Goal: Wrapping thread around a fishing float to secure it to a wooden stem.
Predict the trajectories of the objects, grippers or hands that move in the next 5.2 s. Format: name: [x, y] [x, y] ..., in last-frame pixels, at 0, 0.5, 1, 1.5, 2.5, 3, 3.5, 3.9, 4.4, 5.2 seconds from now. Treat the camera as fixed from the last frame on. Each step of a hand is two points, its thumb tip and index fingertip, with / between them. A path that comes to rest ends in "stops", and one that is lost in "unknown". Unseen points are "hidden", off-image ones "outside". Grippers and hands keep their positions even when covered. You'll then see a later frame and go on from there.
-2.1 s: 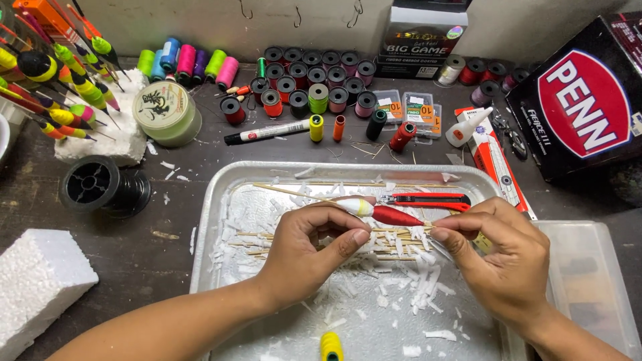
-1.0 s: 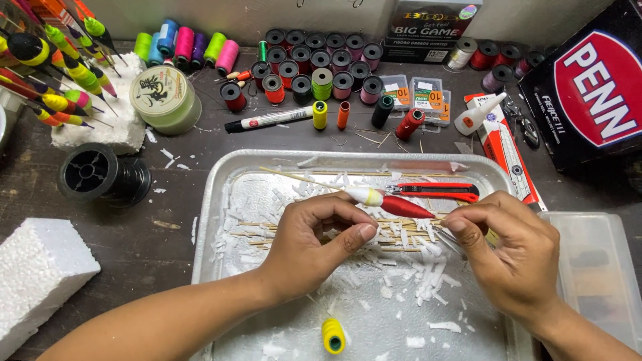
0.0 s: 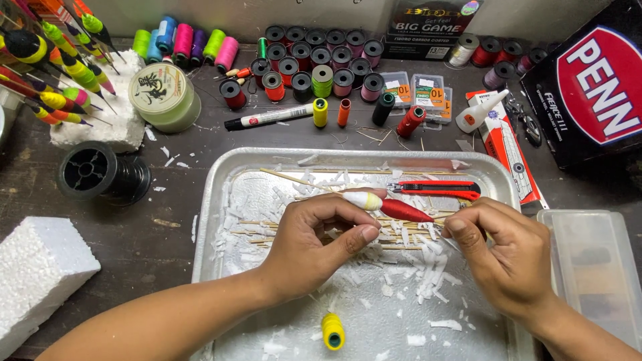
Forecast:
right hand: [453, 217]/[450, 237] [442, 225]/[445, 225] [444, 223]/[447, 225] [448, 222]/[448, 230] [450, 226]/[448, 234] [451, 225]/[449, 228] [455, 225]/[449, 231] [456, 224]/[450, 234] [459, 225]/[453, 237] [457, 226]/[455, 236]

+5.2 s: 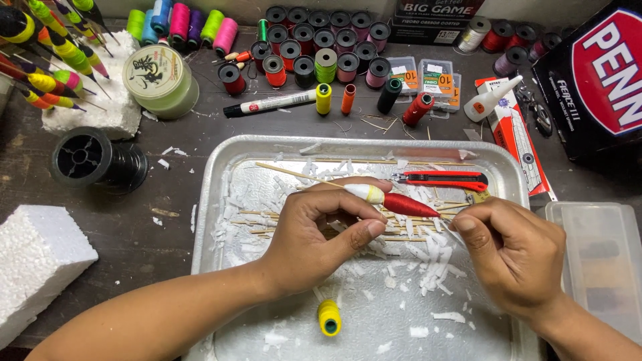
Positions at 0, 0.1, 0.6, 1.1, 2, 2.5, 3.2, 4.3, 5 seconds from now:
right hand: [465, 217]/[462, 228] [461, 218]/[457, 221] [464, 218]/[461, 220] [464, 218]/[458, 225] [469, 219]/[462, 234] [468, 217]/[459, 237] [464, 222]/[461, 228] [470, 220]/[463, 239] [465, 222]/[465, 216]

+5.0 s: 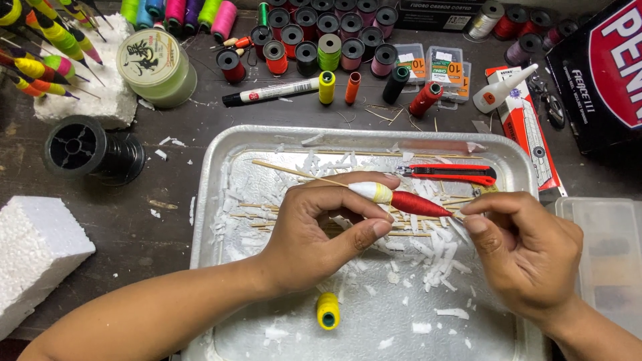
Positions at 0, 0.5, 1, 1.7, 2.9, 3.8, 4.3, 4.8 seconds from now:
right hand: [473, 217]/[473, 211] [472, 219]/[474, 219] [476, 219]/[472, 222] [479, 218]/[474, 226] [481, 218]/[472, 238] [471, 218]/[475, 218] stops

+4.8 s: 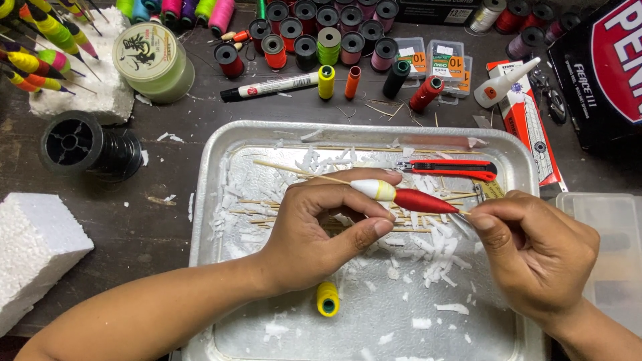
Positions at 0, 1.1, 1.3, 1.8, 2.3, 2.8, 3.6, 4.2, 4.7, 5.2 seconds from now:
right hand: [480, 215]/[478, 217] [483, 214]/[478, 225] [483, 213]/[479, 227] [483, 214]/[479, 231] [471, 215]/[477, 201] [472, 213]/[474, 217] [475, 214]/[474, 222] [476, 217]/[471, 226] [473, 216]/[477, 213] [476, 214]/[477, 217]

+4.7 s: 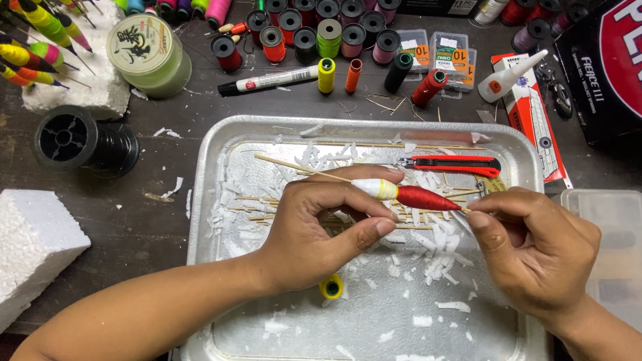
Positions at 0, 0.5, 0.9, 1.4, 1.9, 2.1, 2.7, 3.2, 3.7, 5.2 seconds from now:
right hand: [476, 213]/[480, 210] [479, 211]/[480, 214] [485, 213]/[479, 220] [485, 213]/[479, 225] [487, 213]/[476, 233] [488, 211]/[475, 234] [471, 204]/[480, 202] [468, 204]/[478, 202] [468, 208]/[477, 201] [476, 211]/[474, 219]

